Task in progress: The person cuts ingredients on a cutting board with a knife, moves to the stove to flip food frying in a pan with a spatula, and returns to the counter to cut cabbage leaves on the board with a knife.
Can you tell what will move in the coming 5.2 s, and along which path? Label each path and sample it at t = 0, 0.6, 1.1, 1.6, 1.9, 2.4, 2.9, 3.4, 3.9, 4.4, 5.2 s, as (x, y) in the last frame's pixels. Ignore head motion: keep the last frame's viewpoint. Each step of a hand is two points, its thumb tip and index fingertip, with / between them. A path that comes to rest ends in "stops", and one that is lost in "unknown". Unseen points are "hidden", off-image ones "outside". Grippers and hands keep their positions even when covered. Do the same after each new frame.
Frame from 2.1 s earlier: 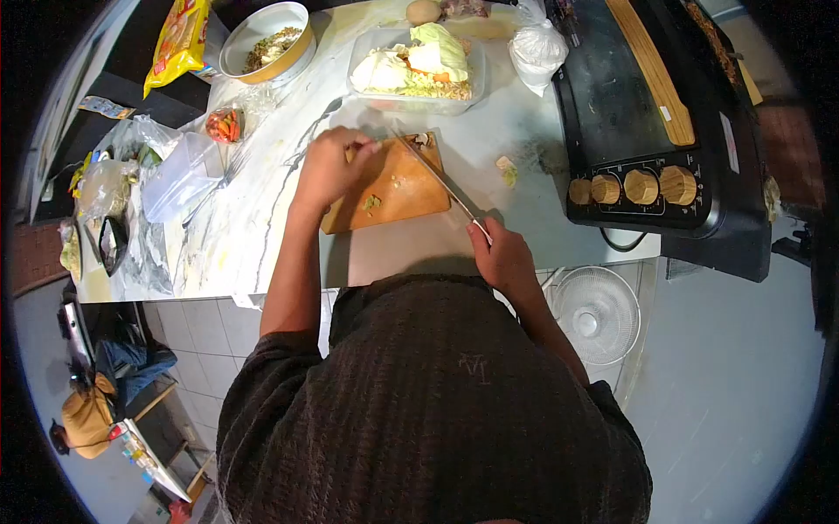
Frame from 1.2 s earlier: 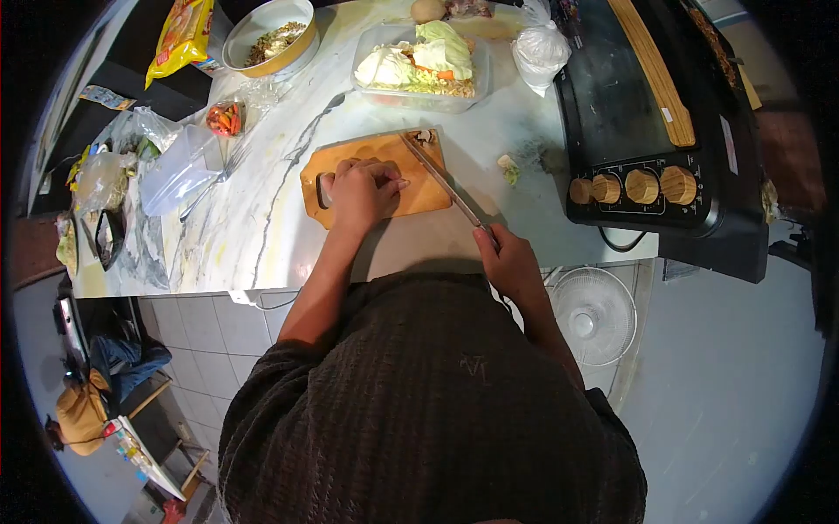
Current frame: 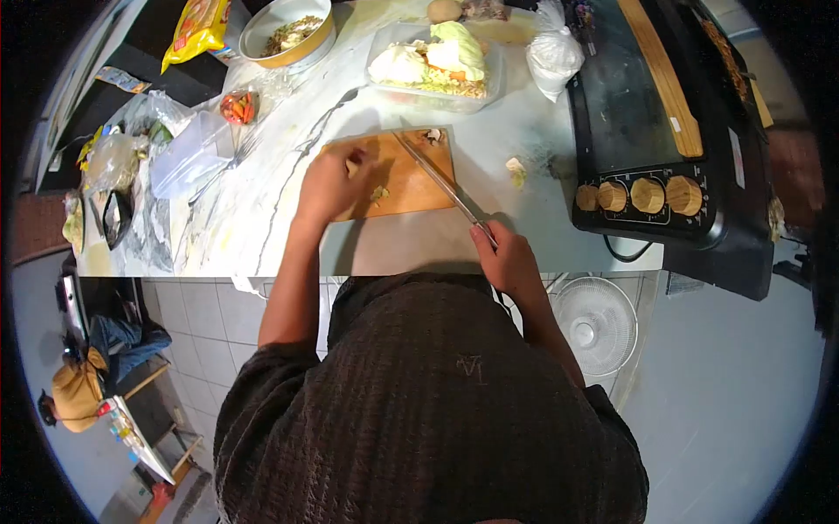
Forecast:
steel kitchen knife: (447, 189) (445, 185) (423, 195) (413, 199) (410, 201) (410, 202) (417, 199) (414, 195) (407, 201) stops
left hand: (378, 165)/(364, 156) (388, 198)/(368, 186) (386, 195)/(380, 185) (381, 200)/(379, 184) (378, 198)/(379, 188) (377, 195)/(378, 189) (378, 196)/(377, 191) (380, 198)/(376, 188) (375, 198)/(372, 191) stops
right hand: (475, 232)/(484, 241) (475, 221)/(484, 233) (459, 229)/(469, 240) (450, 236)/(463, 248) (446, 241)/(455, 248) (443, 241)/(457, 244) (448, 241)/(465, 242) (446, 240)/(463, 245) (443, 242)/(459, 245) (436, 238)/(455, 240) (445, 241)/(464, 243)

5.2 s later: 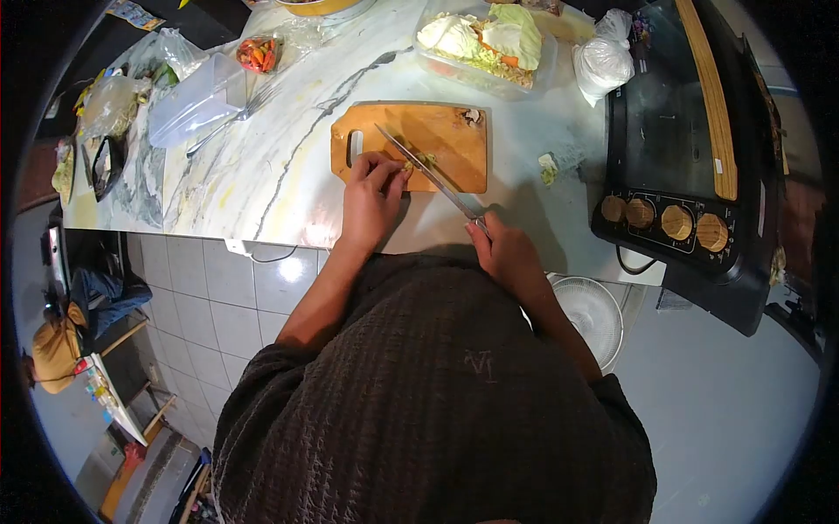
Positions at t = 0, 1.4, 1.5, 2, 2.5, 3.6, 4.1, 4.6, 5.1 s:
steel kitchen knife: (435, 182) (454, 172) (448, 176) (465, 158) (502, 165) (448, 136) (459, 141) (459, 141) hidden
pale green cabbage bits: (412, 165) (425, 160) (422, 164) (432, 159) hidden hidden hidden hidden hidden
left hand: (403, 173)/(399, 165) (412, 171)/(406, 155) (417, 174)/(406, 153) (432, 169)/(427, 154) (450, 109)/(442, 106) (423, 83)/(420, 75) (595, 238)/(595, 229) (527, 472)/(531, 467) outside
right hand: (471, 228)/(489, 233) (480, 222)/(496, 226) (477, 224)/(492, 227) (489, 212)/(502, 221) (518, 221)/(526, 236) (488, 189)/(495, 176) (563, 284)/(573, 280) (504, 484)/(501, 479) outside

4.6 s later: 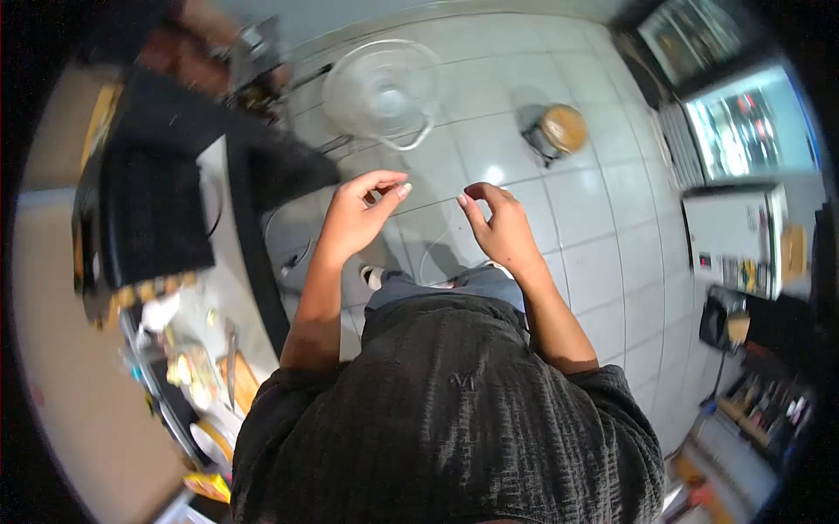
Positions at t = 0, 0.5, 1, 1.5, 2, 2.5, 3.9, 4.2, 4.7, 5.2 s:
left hand: (405, 191)/(406, 181) (668, 231)/(667, 224) (740, 261)/(737, 260) (750, 319)/(747, 319) (748, 394)/(746, 393) (723, 445)/(722, 445) outside outside outside outside
right hand: (466, 198)/(474, 196) (683, 264)/(678, 266) (723, 315)/(718, 317) (726, 355)/(720, 356) (724, 424)/(721, 424) (706, 467)/(703, 468) outside outside outside outside

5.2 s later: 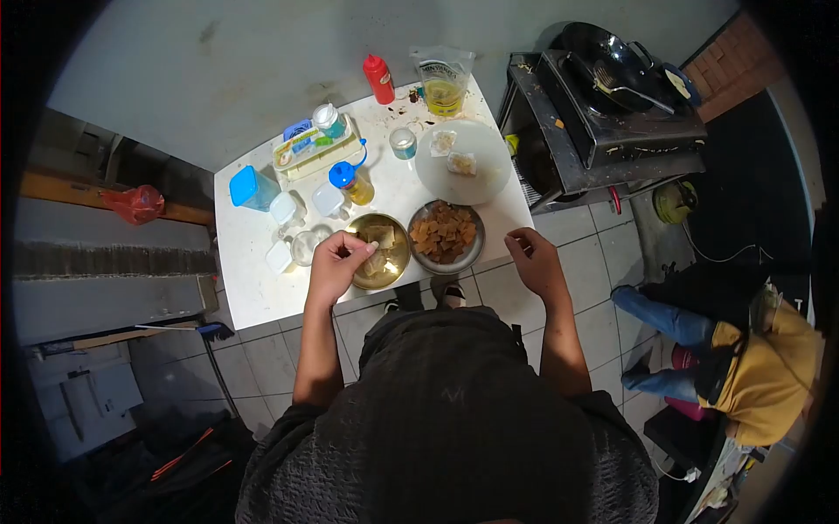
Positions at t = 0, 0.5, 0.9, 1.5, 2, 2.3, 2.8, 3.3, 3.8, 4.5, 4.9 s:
left hand: (372, 247)/(366, 248) (399, 230)/(393, 232) (400, 231)/(393, 222) (432, 221)/(429, 215) (498, 227)/(494, 224) (516, 234)/(514, 232) (521, 230)/(513, 228) (517, 246)/(512, 243) (518, 260)/(511, 256) (521, 263)/(509, 257) (521, 262)/(516, 263)
right hand: (509, 240)/(510, 238) (526, 232)/(527, 230) (527, 234)/(529, 231) (553, 262)/(553, 263) (589, 314)/(591, 314) (600, 337)/(601, 337) (599, 347)/(599, 348) (589, 355)/(590, 356) (586, 371)/(587, 371) (586, 379)/(588, 378) (592, 375)/(593, 374)

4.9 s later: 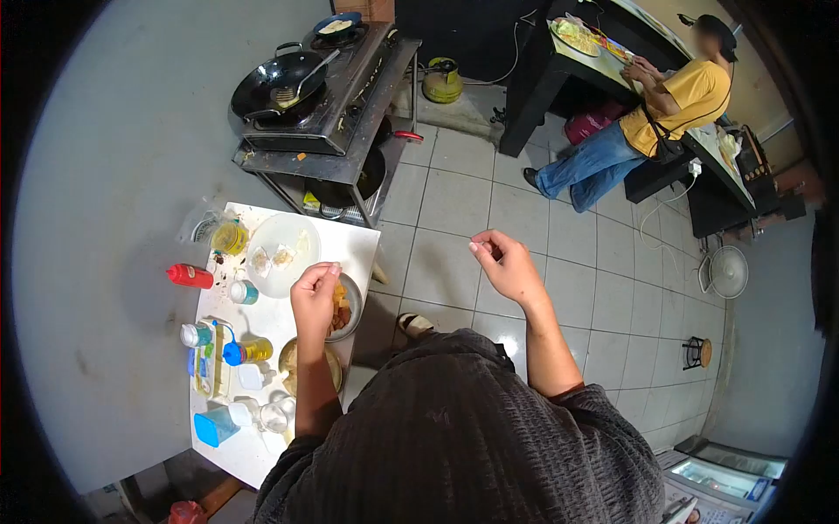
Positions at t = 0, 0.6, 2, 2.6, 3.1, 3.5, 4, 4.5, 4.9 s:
slotted metal spatula: (305, 79) (305, 79) (305, 79) (305, 79) (301, 53) (300, 50) (282, 56) (287, 47) (307, 56)
left hand: (336, 265)/(337, 269) (303, 273)/(302, 281) (272, 320)/(272, 326) (289, 178)/(292, 183) (285, 151)/(289, 156) (278, 155)/(282, 160) (279, 167)/(284, 170) (285, 171)/(290, 175) (294, 165)/(298, 169)
right hand: (474, 246)/(478, 244) (456, 248)/(460, 244) (382, 237)/(386, 234) (336, 66)/(342, 70) (315, 34)/(316, 41) (293, 35)/(301, 37) (275, 36)/(285, 39) (289, 33)/(291, 36) (325, 49)/(320, 49)

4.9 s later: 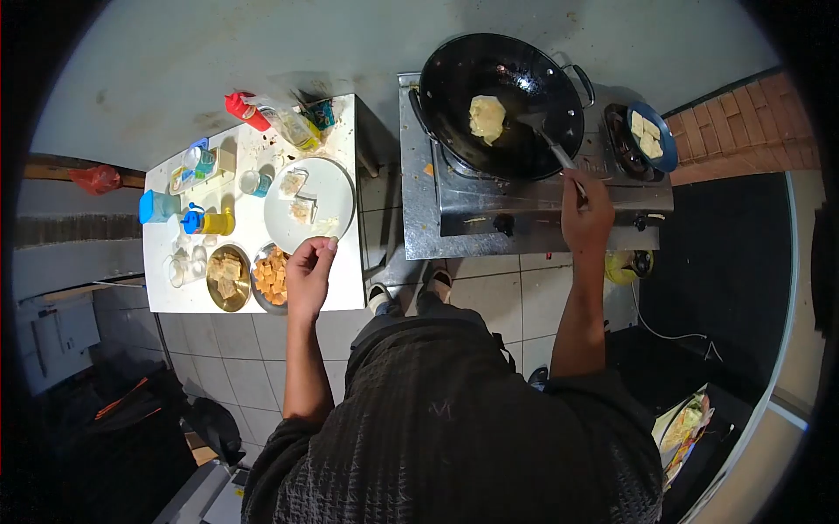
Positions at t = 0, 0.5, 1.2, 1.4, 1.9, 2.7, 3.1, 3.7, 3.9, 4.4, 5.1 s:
slotted metal spatula: (553, 147) (547, 156) (548, 173) (552, 183) stops
left hand: (334, 242)/(335, 247) (344, 250)/(344, 255) (301, 275)/(303, 277) (278, 281)/(280, 282) (279, 309)/(277, 307) (439, 365)/(437, 361) (446, 383)/(433, 378) (423, 382)/(411, 381) (388, 363)/(375, 367) (349, 352)/(352, 345) (452, 391)/(446, 395)
right hand: (570, 181)/(570, 171) (573, 195)/(580, 188) (558, 237)/(579, 232) (524, 279)/(540, 273) (480, 399)/(485, 397) (522, 482)/(532, 478) (507, 502)/(517, 500) (487, 498)/(498, 494) (485, 480)/(497, 474) (486, 461)/(493, 461) (516, 523)/outside

